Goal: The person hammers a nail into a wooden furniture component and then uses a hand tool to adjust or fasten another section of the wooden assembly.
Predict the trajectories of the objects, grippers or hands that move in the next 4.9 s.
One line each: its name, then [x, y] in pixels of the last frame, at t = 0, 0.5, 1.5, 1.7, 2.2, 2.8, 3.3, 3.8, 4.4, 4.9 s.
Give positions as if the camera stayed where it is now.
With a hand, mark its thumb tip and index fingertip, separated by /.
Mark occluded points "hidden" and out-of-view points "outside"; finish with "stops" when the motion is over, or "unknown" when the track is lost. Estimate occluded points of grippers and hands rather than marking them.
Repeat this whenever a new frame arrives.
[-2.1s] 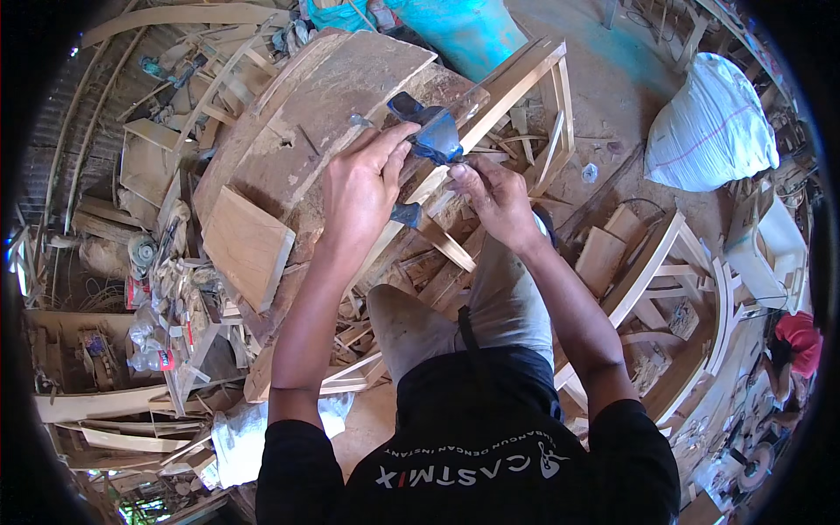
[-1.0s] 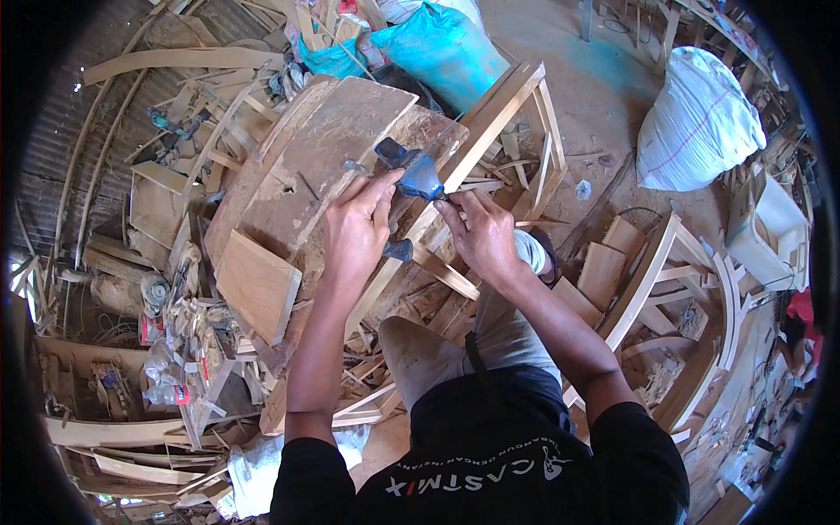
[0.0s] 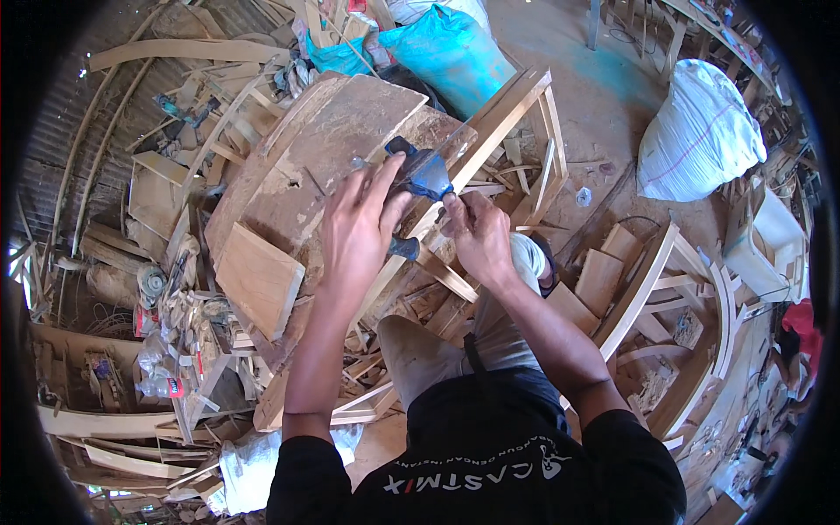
claw hammer with blue-black handle: [402, 248] [402, 248] [369, 238] [356, 258] [505, 285] [584, 261] [548, 200] [483, 168] [556, 181] [593, 206]
nail-like metal punch: [314, 180] [314, 180] [308, 178] [313, 171] [343, 136] [413, 132] [422, 143] [406, 132] [387, 120] [417, 129]
left hand: [397, 188]/[400, 159] [441, 227]/[440, 219] [320, 180]/[309, 176] [287, 179]/[281, 170] [355, 145]/[365, 128] [415, 144]/[430, 136] [415, 156]/[429, 149] [416, 164]/[427, 158] [397, 133]/[409, 123] [421, 142]/[432, 132]
right hand: [450, 198]/[455, 215] [454, 198]/[464, 208] [376, 258]/[387, 227] [368, 278]/[378, 249] [509, 316]/[506, 289] [580, 272]/[573, 261] [539, 226]/[557, 174] [477, 199]/[505, 172] [546, 206]/[562, 182] [587, 222]/[595, 216]

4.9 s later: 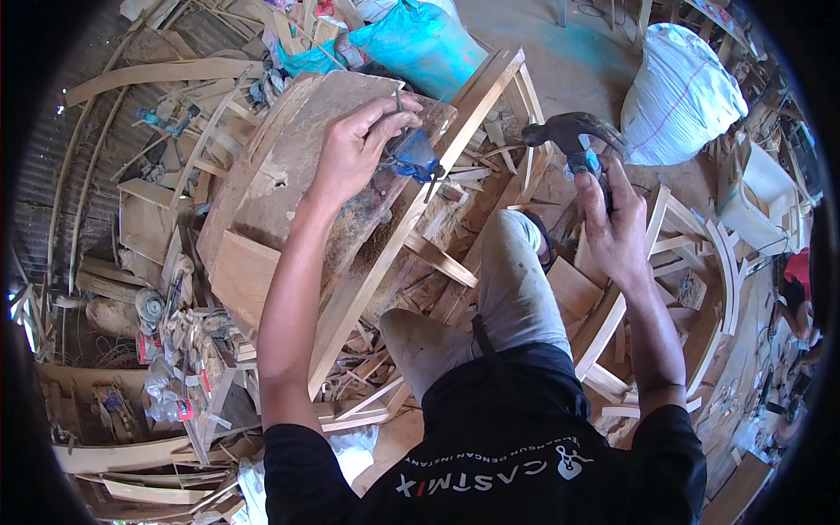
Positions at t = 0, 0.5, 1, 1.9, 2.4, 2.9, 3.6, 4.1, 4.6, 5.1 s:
claw hammer with blue-black handle: [583, 160] [551, 141] [486, 112] [587, 164] [553, 127] [538, 132] [480, 128] [567, 144] [579, 160] [534, 121]
nail-like metal punch: [399, 105] [415, 112] [414, 105] [412, 92] [426, 99] [410, 112] [392, 97] [378, 87] [424, 93] [433, 105]
left hand: [405, 118]/[414, 108] [414, 125]/[423, 118] [410, 129]/[418, 119] [416, 106]/[426, 97] [423, 114]/[434, 106] [406, 125]/[418, 120] [414, 134]/[422, 127] [387, 98]/[397, 93] [423, 109]/[433, 102] [424, 119]/[435, 109]
right hand: [580, 177]/[586, 172] [540, 162]/[549, 130] [479, 144]/[503, 115] [586, 179]/[586, 188] [540, 146]/[553, 128] [529, 152]/[538, 130] [478, 160]/[498, 131] [562, 161]/[568, 153] [575, 177]/[578, 170] [511, 144]/[534, 128]

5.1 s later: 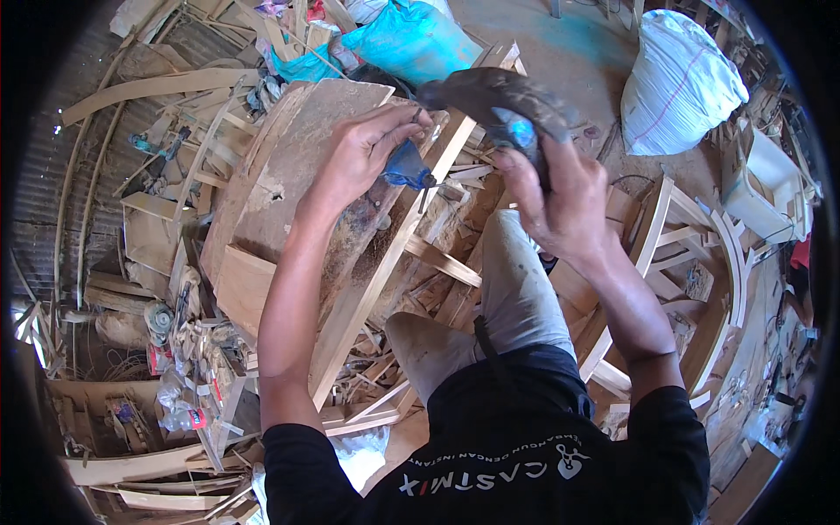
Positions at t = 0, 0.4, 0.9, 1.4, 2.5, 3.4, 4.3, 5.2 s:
claw hammer with blue-black handle: [518, 131] [485, 116] [483, 116] [495, 202] [393, 228] [387, 230] stops
nail-like metal punch: [419, 114] [368, 132] [323, 151] [293, 167] [240, 203] [240, 203] hidden hidden
thin narrow saw blade: [380, 164] [380, 164] [380, 164] [380, 164] [380, 164] [363, 171] [394, 157] [393, 153]
blue vise's metal screw handle: [424, 196] [424, 196] [424, 196] [424, 196] [424, 196] [424, 196] [424, 196] [435, 180]
left hand: [411, 130]/[422, 118] [409, 135]/[418, 122] [406, 133]/[415, 120] [293, 177]/[289, 164] [303, 215]/[301, 204] [310, 240]/[305, 227] [373, 189]/[372, 169] [369, 187]/[377, 164]
right hand: [497, 156]/[522, 135] [477, 153]/[499, 125] [479, 151]/[501, 121] [493, 231]/[500, 223] [403, 249]/[399, 218] [426, 97]/[412, 104] [445, 141]/[448, 116] [430, 191]/[446, 179]

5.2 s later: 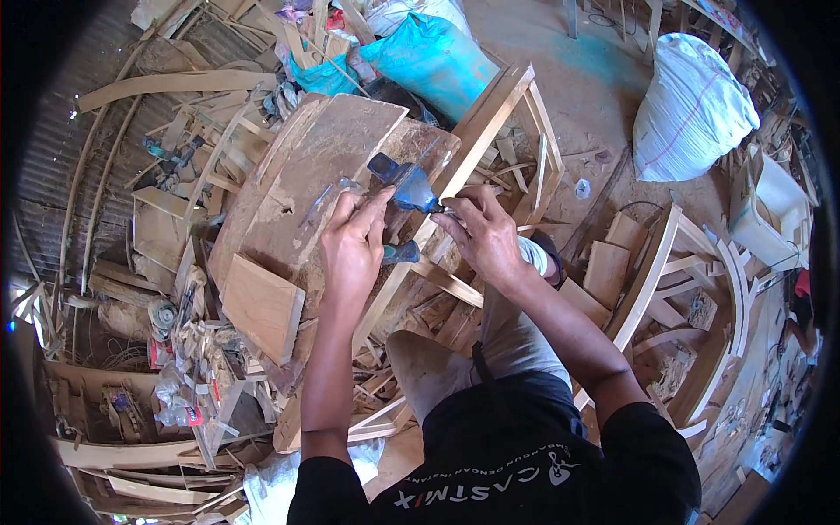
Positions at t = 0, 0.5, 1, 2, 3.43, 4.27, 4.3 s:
claw hammer with blue-black handle: [396, 253] [396, 253] [396, 253] [396, 253] [627, 225] [600, 239] [600, 239]
nail-like metal punch: hidden hidden hidden [266, 237] [404, 137] stops
left hand: [379, 211]/[388, 189] [377, 211]/[389, 189] [402, 227]/[401, 197] [306, 215]/[304, 208] [412, 147]/[423, 137] [392, 156]/[404, 154] [393, 156]/[404, 154]
right hand: [438, 218]/[454, 206] [437, 217]/[448, 215] [443, 208]/[453, 223] [408, 276]/[403, 245] [621, 233]/[615, 237] [600, 245]/[592, 252] [600, 245]/[592, 251]

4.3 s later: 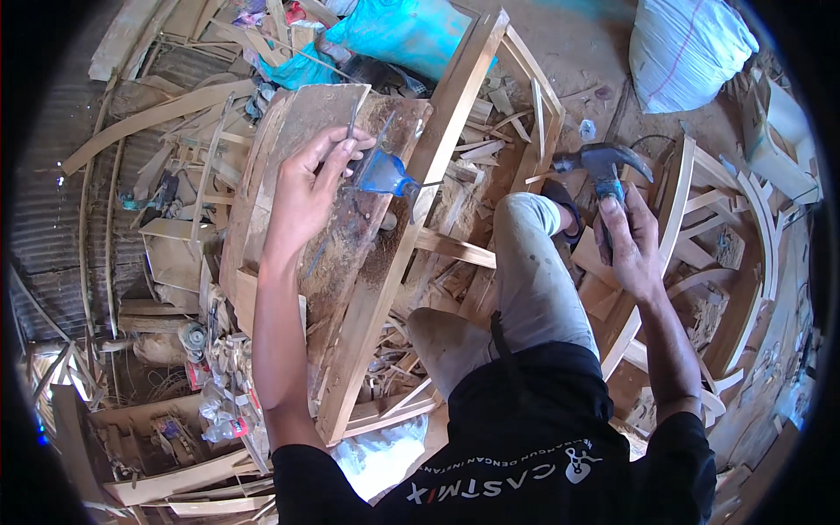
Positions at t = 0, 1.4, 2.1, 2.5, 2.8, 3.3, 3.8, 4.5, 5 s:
claw hammer with blue-black handle: [608, 189] [594, 187] [570, 199] [571, 203] [564, 202] [575, 204] [582, 192] [579, 192] [557, 205]
nail-like metal punch: [352, 127] [345, 133] [302, 222] [301, 215] [332, 145] [343, 135] [338, 133] [355, 141] [341, 138]
left hand: [350, 143]/[365, 137] [345, 141]/[358, 134] [300, 230]/[316, 222] [300, 223]/[316, 216] [331, 153]/[351, 146] [345, 139]/[358, 137] [341, 139]/[353, 136] [352, 158]/[360, 148] [342, 142]/[357, 131]
right hand: [607, 199]/[600, 206] [593, 193]/[588, 203] [568, 212]/[567, 223] [569, 215]/[566, 226] [561, 214]/[562, 227] [577, 211]/[572, 223] [585, 196]/[576, 203] [581, 197]/[578, 210] [562, 207]/[554, 217]

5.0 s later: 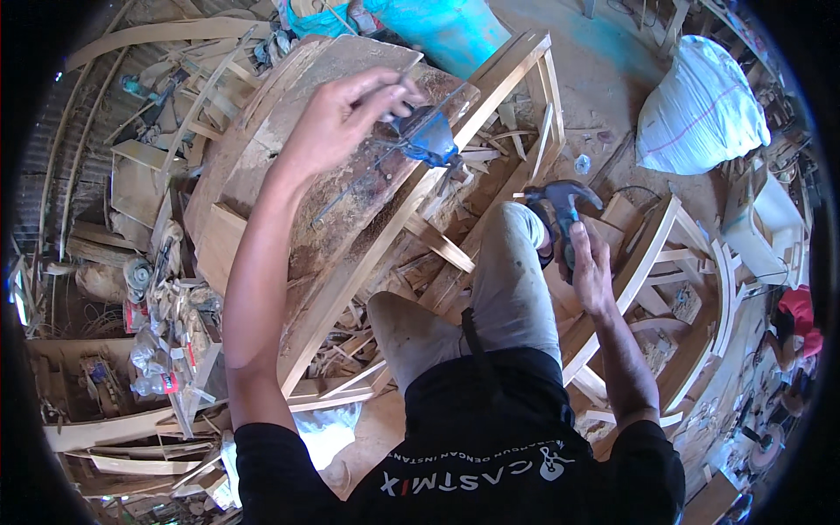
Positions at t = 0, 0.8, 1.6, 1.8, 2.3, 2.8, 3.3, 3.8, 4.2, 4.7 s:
claw hammer with blue-black handle: [568, 219] [486, 244] [385, 194] stops
thin narrow saw blade: [406, 140] [407, 137] [338, 180] [359, 183] [364, 178] [380, 170] [415, 160] [415, 123] [418, 123] [422, 119]
left hand: [400, 93]/[414, 89] [380, 166]/[377, 157] [256, 247]/[251, 215] [267, 242]/[262, 208] [274, 230]/[276, 199] [295, 220]/[298, 191] [375, 192]/[374, 170] [392, 157]/[396, 134] stops
right hand: [576, 222]/[562, 230] [487, 264]/[485, 229] [436, 161]/[418, 147] [453, 157]/[434, 164] [455, 166]/[440, 151] [474, 153]/[457, 153] [473, 139]/[464, 150] [457, 182]/[465, 169] stops

